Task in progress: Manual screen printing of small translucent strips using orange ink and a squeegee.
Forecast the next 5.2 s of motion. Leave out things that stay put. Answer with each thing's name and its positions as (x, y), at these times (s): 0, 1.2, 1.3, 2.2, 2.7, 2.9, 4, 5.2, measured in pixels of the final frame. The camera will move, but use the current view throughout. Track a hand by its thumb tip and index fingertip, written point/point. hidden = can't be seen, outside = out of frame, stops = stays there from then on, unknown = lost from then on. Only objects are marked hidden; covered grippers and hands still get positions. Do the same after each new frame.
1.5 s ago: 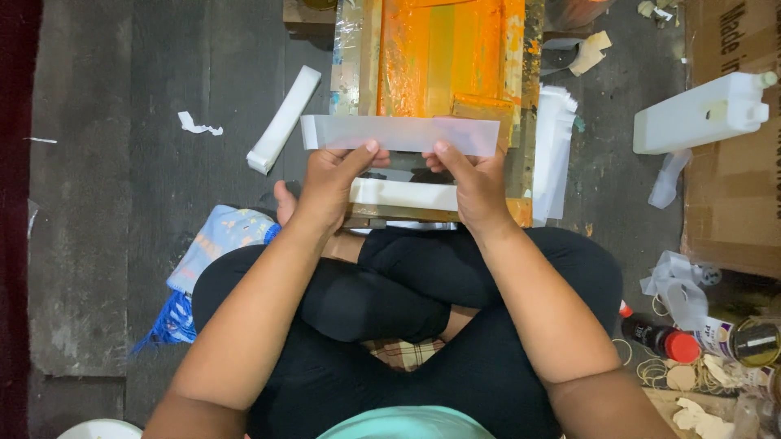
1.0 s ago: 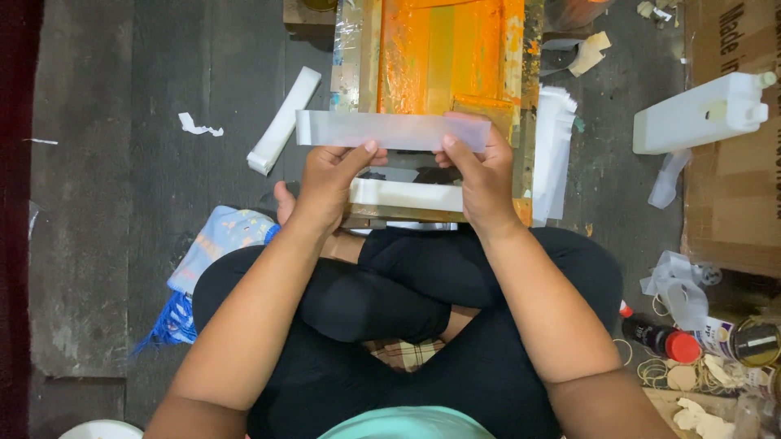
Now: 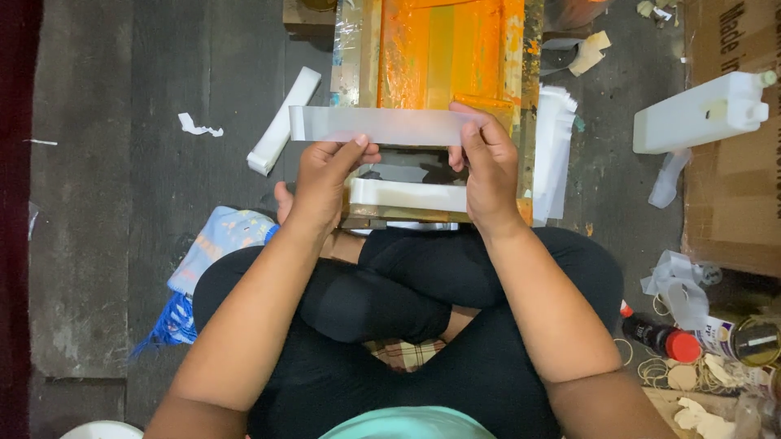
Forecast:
translucent plastic strip: (386, 126) (363, 156) (360, 156) (362, 142) (392, 128) (408, 118) (419, 117) (432, 118)
left hand: (365, 139)/(369, 141) (404, 159)/(407, 149) (399, 159)/(403, 150) (379, 145)/(383, 133) (358, 132)/(373, 131) (343, 126)/(356, 124) (335, 125)/(332, 117) (350, 133)/(340, 112)
right hand: (474, 124)/(457, 106) (406, 172)/(401, 138) (406, 168)/(401, 134) (438, 148)/(433, 115) (475, 126)/(476, 101) (493, 122)/(495, 99) (501, 123)/(502, 107) (525, 117)/(528, 90)

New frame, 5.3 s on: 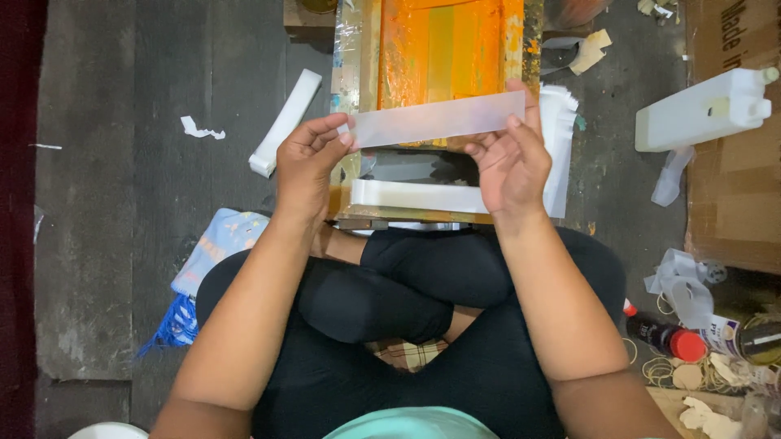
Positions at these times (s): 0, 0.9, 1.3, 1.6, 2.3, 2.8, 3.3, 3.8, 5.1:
translucent plastic strip: (432, 121) (466, 163) (466, 167) (452, 180) (440, 215) (417, 200) (412, 190) (401, 175) (355, 164)
left hand: (350, 136)/(344, 118) (389, 193)/(391, 155) (382, 208)/(390, 177) (368, 209)/(374, 183) (359, 229)/(354, 206) (338, 208)/(325, 188) (334, 205)/(313, 171) (326, 185)/(307, 155) (398, 168)/(394, 138)
right hand: (512, 122)/(512, 84) (402, 166)/(388, 149) (403, 178)/(392, 155) (417, 183)/(405, 161) (457, 217)/(452, 184) (482, 200)/(475, 174) (485, 184)/(479, 161) (481, 170)/(479, 146) (417, 169)/(408, 145)

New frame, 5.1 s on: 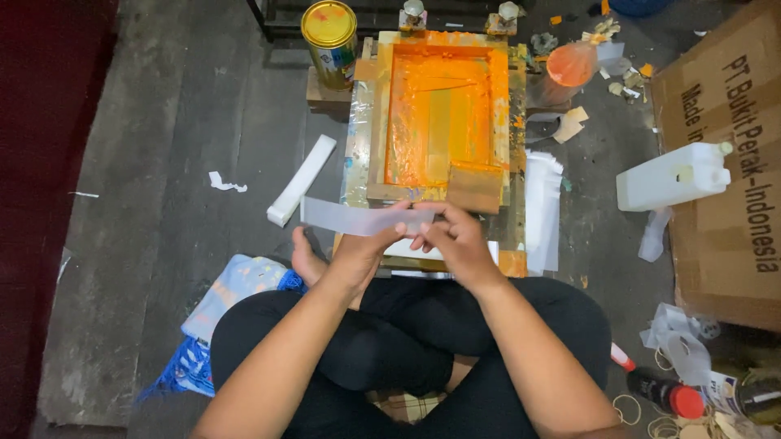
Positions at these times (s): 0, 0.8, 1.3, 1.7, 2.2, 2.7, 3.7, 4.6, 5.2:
translucent plastic strip: (367, 221) (369, 210) (367, 204) (381, 209) (402, 200) (414, 204) (430, 232) (455, 191) (437, 188)
left hand: (405, 225)/(402, 199) (387, 209)/(379, 190) (371, 202)/(364, 184) (381, 207)/(373, 188) (358, 195)/(353, 178) (352, 194)/(351, 180) (378, 204)/(375, 199) (402, 228)/(398, 210) (416, 255)/(418, 231)
right hand: (422, 226)/(415, 205) (439, 218)/(431, 204) (468, 203)/(452, 196) (438, 215)/(440, 217) (461, 204)/(461, 203) (470, 208)/(465, 206) (408, 239)/(418, 246) (449, 209)/(452, 219) (448, 206)/(447, 207)

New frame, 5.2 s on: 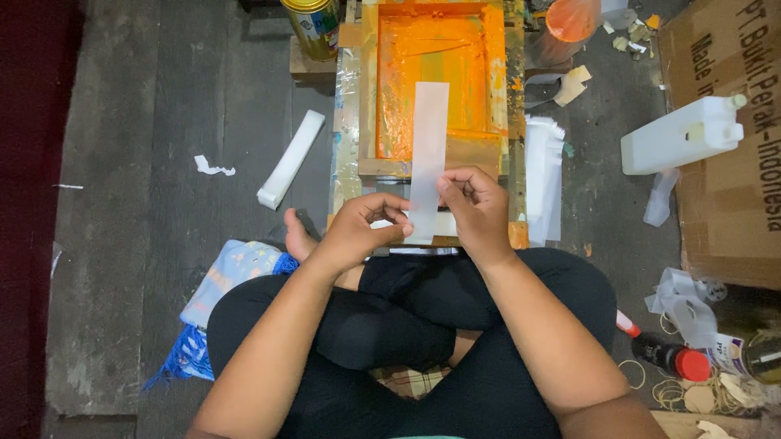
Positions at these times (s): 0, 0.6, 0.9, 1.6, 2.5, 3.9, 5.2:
translucent plastic strip: (428, 161) (429, 203) (420, 205) (402, 245) (409, 134) (416, 128) hidden
wooden printing screen with orange ink: (433, 83) (433, 83) (432, 86) (435, 78) (434, 16) (439, 28) (433, 81)
wooden squeegee: (472, 154) (472, 154) (469, 154) (481, 162) (490, 29) (494, 39) (462, 149)
left hand: (410, 233)/(411, 208) (408, 239)/(415, 219) (395, 239)/(402, 217) (372, 264)/(384, 249) (413, 181)/(402, 156) (431, 214)/(422, 178) (392, 157)/(373, 140)
right hand: (440, 179)/(439, 181) (453, 197)/(449, 145) (456, 182)/(454, 140) (461, 152)/(469, 127) (472, 78)/(480, 33) (463, 89)/(477, 46) (448, 176)/(440, 135)

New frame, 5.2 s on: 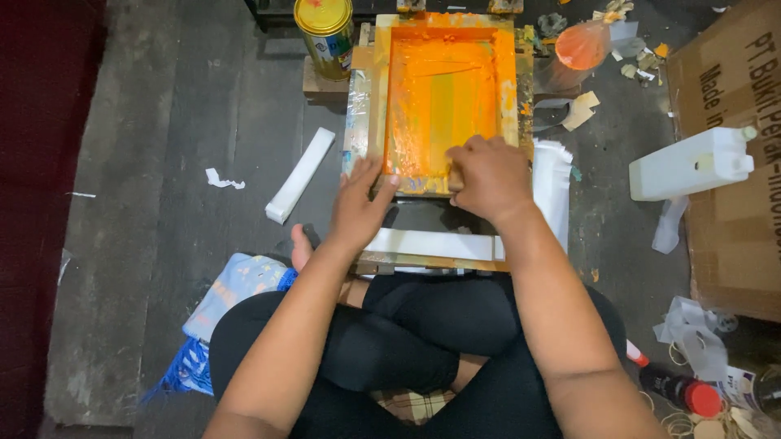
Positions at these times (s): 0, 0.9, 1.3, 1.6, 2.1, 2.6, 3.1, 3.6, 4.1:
wooden squeegee: (473, 174) (443, 124) (445, 158) (447, 148) (448, 124) (448, 165) (450, 132) (453, 127) (451, 167)
left hand: (402, 178)/(383, 160) (404, 186)/(382, 151) (407, 209)/(383, 172) (412, 230)/(383, 189) (406, 186)/(381, 150) (402, 203)/(384, 172) (403, 188)/(384, 163) (402, 187)/(383, 158) (396, 206)/(381, 175)
right hand: (457, 197)/(450, 156) (449, 132)/(433, 115) (450, 167)/(433, 144) (460, 154)/(452, 155) (462, 131)/(446, 112) (451, 169)/(443, 161) (454, 142)/(449, 130) (450, 142)/(445, 117) (445, 167)/(441, 166)

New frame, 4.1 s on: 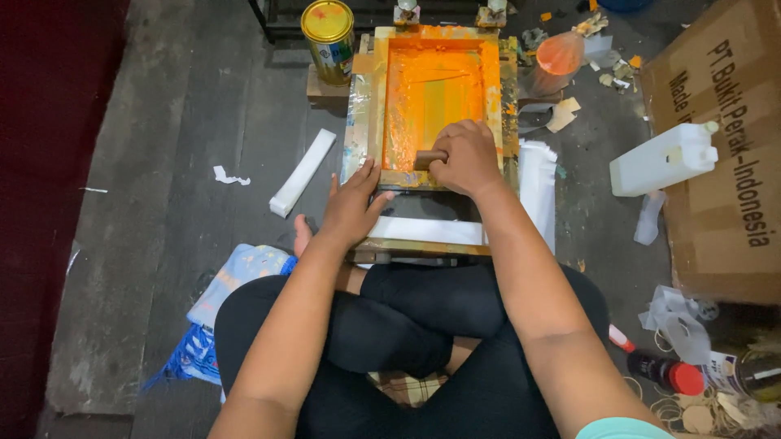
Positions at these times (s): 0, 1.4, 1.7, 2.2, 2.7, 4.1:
wooden squeegee: (443, 160) (437, 152) (441, 122) (433, 133) (434, 153) (438, 148)
left hand: (393, 192)/(379, 166) (394, 191)/(382, 172) (401, 179)/(384, 157) (403, 179)/(383, 153) (400, 193)/(381, 165) (400, 191)/(383, 162)
right hand: (438, 160)/(434, 160) (440, 161)/(426, 152) (441, 128)/(436, 112) (431, 141)/(428, 122) (430, 165)/(425, 157) (440, 156)/(429, 145)

